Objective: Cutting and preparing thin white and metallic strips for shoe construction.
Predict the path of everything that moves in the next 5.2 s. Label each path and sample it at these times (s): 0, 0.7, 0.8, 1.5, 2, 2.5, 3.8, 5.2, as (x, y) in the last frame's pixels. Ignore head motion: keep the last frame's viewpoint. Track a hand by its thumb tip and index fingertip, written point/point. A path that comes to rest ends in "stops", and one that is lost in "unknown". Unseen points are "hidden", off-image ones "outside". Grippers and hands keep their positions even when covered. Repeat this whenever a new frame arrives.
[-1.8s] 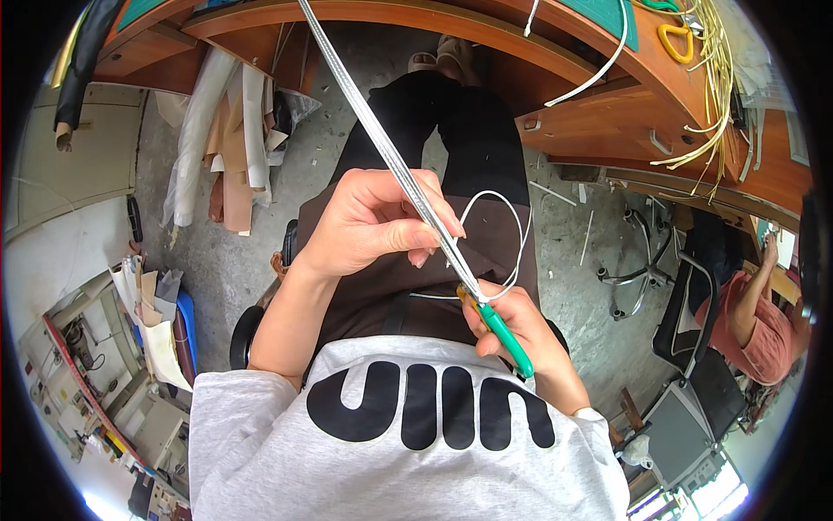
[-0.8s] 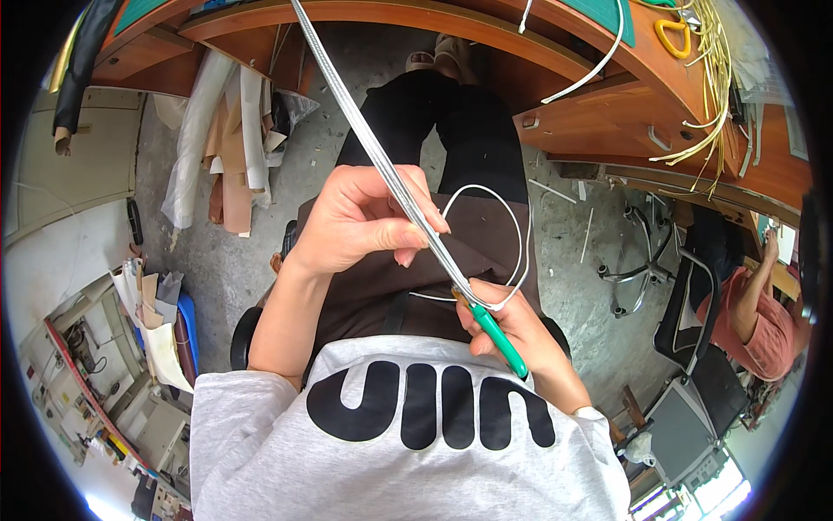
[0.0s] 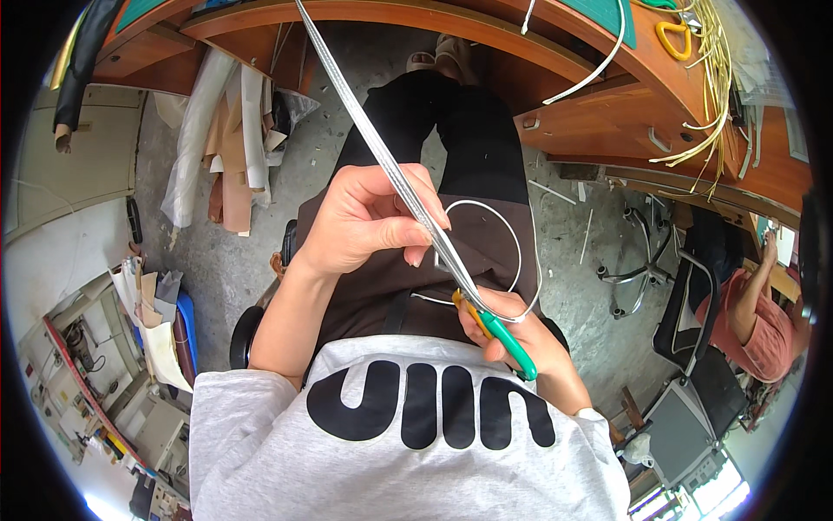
green and yellow handled scissors: (478, 309) (483, 313) (483, 312) (484, 308) (480, 301) (478, 300) (480, 297) (480, 292)
long thin silver strip: (407, 195) (382, 180) (386, 180) (389, 178) (401, 188) (408, 195) (412, 192) (418, 190)
left hand: (426, 239)/(438, 220) (385, 209)/(410, 190) (392, 213)/(416, 195) (393, 202)/(419, 183) (415, 221)/(433, 206) (428, 233)/(436, 222) (427, 226)/(438, 216) (428, 224)/(444, 211)
right hand: (469, 362)/(479, 329) (470, 367)/(484, 330) (472, 366)/(485, 331) (472, 362)/(487, 328) (490, 356)/(463, 308) (484, 355)/(461, 304) (463, 349)/(483, 314) (472, 344)/(481, 319)

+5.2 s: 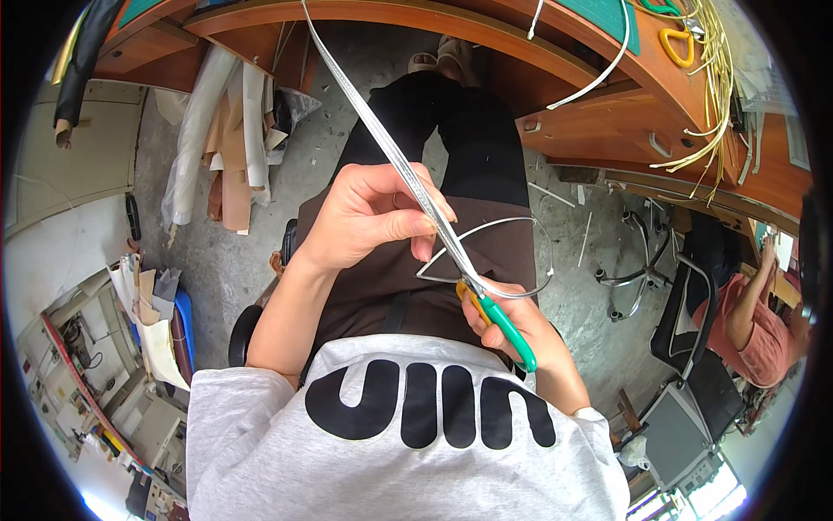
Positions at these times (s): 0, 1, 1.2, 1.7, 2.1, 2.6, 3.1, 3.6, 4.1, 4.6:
long thin silver strip: (420, 193) (405, 188) (420, 201) (401, 188) (409, 199) (405, 189) (411, 191) (408, 193) (384, 191) (403, 193)
left hand: (430, 227)/(447, 214) (423, 222)/(437, 211) (435, 238)/(446, 225) (420, 222)/(430, 210) (425, 233)/(436, 221) (416, 217)/(428, 203) (421, 219)/(433, 209) (418, 222)/(431, 212) (391, 211)/(408, 199) (415, 227)/(425, 212)
right hand: (472, 345)/(480, 321) (467, 355)/(481, 324) (466, 354)/(477, 319) (468, 362)/(477, 324) (472, 362)/(476, 323) (467, 358)/(478, 326) (467, 355)/(480, 324) (468, 352)/(478, 322) (464, 361)/(481, 327) (485, 355)/(481, 328)

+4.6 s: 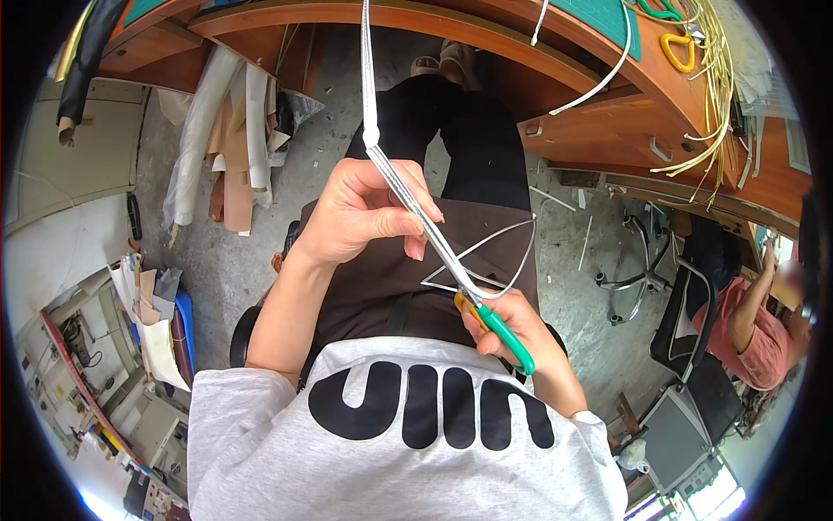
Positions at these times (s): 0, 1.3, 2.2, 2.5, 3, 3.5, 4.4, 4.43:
green and yellow handled scissors: (476, 305) (478, 304) (480, 306) (482, 305) (478, 303) (476, 289) (487, 282) (487, 283)
long thin silver strip: (406, 197) (403, 195) (412, 205) (415, 207) (414, 201) (416, 169) (434, 175) (434, 176)
left hand: (417, 230)/(428, 216) (415, 224)/(427, 213) (426, 240)/(437, 226) (429, 242)/(441, 228) (419, 230)/(424, 221) (419, 193)/(434, 189) (438, 205)/(456, 153) (438, 207)/(456, 152)
right hand: (486, 357)/(481, 331) (471, 360)/(478, 327) (483, 362)/(480, 325) (479, 362)/(483, 326) (465, 362)/(476, 322) (457, 340)/(473, 318) (461, 330)/(494, 300) (461, 330)/(494, 300)

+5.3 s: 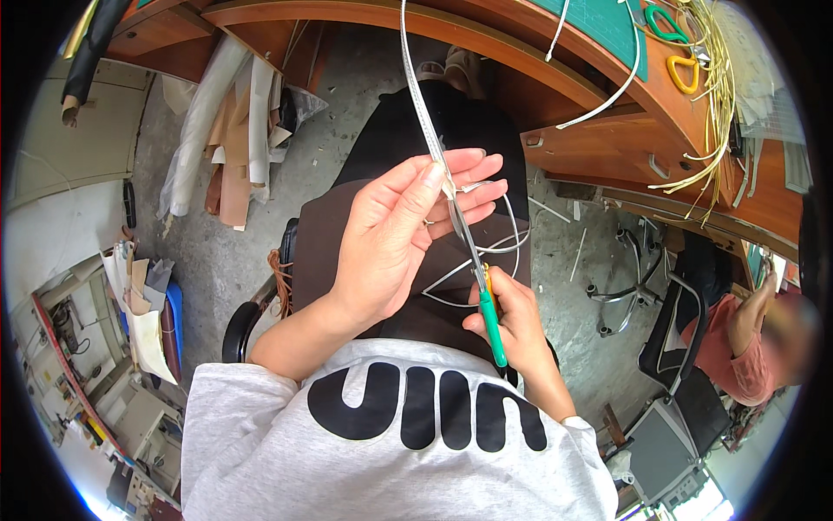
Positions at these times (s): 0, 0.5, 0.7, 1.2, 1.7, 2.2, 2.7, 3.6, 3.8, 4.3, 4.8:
green and yellow handled scissors: (483, 285) (496, 295) (496, 307) (495, 312) (487, 310) stops
long thin silver strip: (440, 164) (462, 170) (446, 177) (428, 196) (427, 198) (420, 200) (412, 192) (421, 201) (421, 203) (417, 198) (420, 193)
left hand: (428, 163)/(474, 153) (447, 168)/(494, 167) (453, 206)/(477, 214) (446, 248)/(464, 230) (452, 252)/(467, 233) (444, 257)/(458, 237) (427, 238)/(441, 217) (445, 254)/(449, 233) (447, 255)/(448, 235) (435, 240)/(442, 227) (436, 226)/(440, 217)
right hand: (452, 328)/(486, 298) (475, 349)/(494, 321) (498, 357)/(496, 336) (512, 362)/(489, 342) (482, 362)/(485, 334) (483, 363)/(479, 330) (476, 370)/(488, 339) (472, 368)/(482, 338) (473, 368)/(481, 337) (477, 367)/(481, 342) (480, 366)/(484, 338)

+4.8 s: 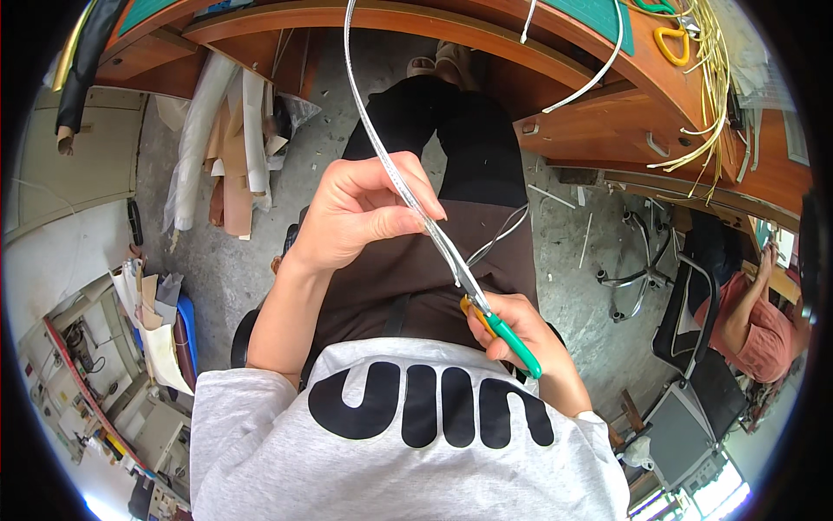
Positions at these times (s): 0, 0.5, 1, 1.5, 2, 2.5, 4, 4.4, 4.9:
green and yellow handled scissors: (484, 309) (485, 310) (483, 308) (497, 302) (496, 299) (496, 298) (504, 309) (496, 304) (491, 302)
long thin silver strip: (405, 191) (406, 194) (414, 201) (437, 170) (446, 182) (450, 188) (445, 184) (446, 190) (432, 189)
left hand: (422, 224)/(427, 214) (427, 227)/(427, 221) (433, 248)/(439, 233) (413, 168)/(432, 175) (439, 176)/(439, 188) (444, 186)/(443, 198) (451, 209)/(465, 210) (454, 212)/(467, 214) (439, 207)/(451, 204)
right hand: (481, 362)/(487, 333) (476, 363)/(487, 334) (473, 361)/(487, 333) (474, 352)/(500, 323) (471, 345)/(497, 315) (466, 343)/(495, 315) (504, 353)/(501, 333) (506, 349)/(488, 328) (490, 347)/(488, 327)

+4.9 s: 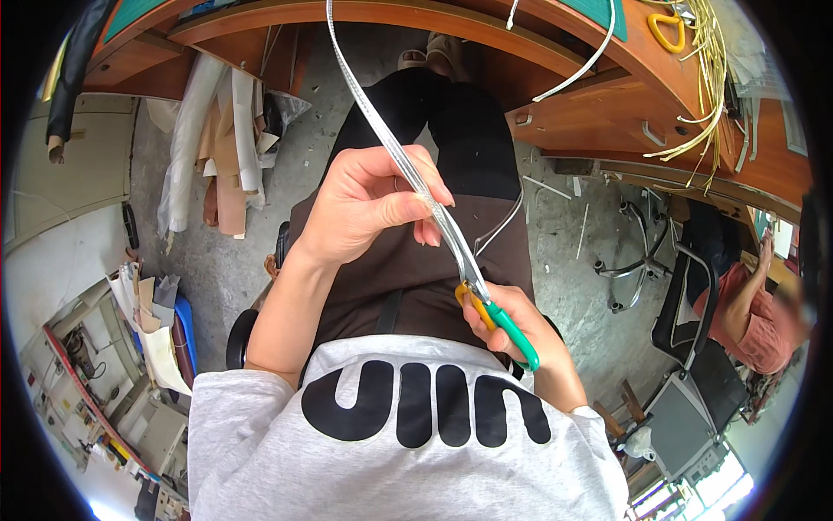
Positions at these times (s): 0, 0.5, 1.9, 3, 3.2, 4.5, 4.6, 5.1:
green and yellow handled scissors: (484, 298) (479, 298) (478, 300) (475, 302) (475, 301) (470, 304) stops
long thin silver strip: (418, 184) (420, 192) (399, 190) (400, 199) (397, 198) (400, 204) (397, 203) (392, 206)
left hand: (425, 202)/(439, 199) (433, 225)/(445, 216) (406, 211)/(419, 200) (414, 229)/(426, 217) (412, 229)/(424, 218) (412, 236)/(424, 220) (413, 237)/(425, 221) (403, 238)/(416, 219)
right hand: (484, 345)/(482, 323) (491, 346)/(479, 326) (488, 353)/(479, 326) (486, 353)/(481, 325) (482, 349)/(484, 325) (468, 354)/(476, 329) (473, 353)/(480, 330) (483, 354)/(472, 329)

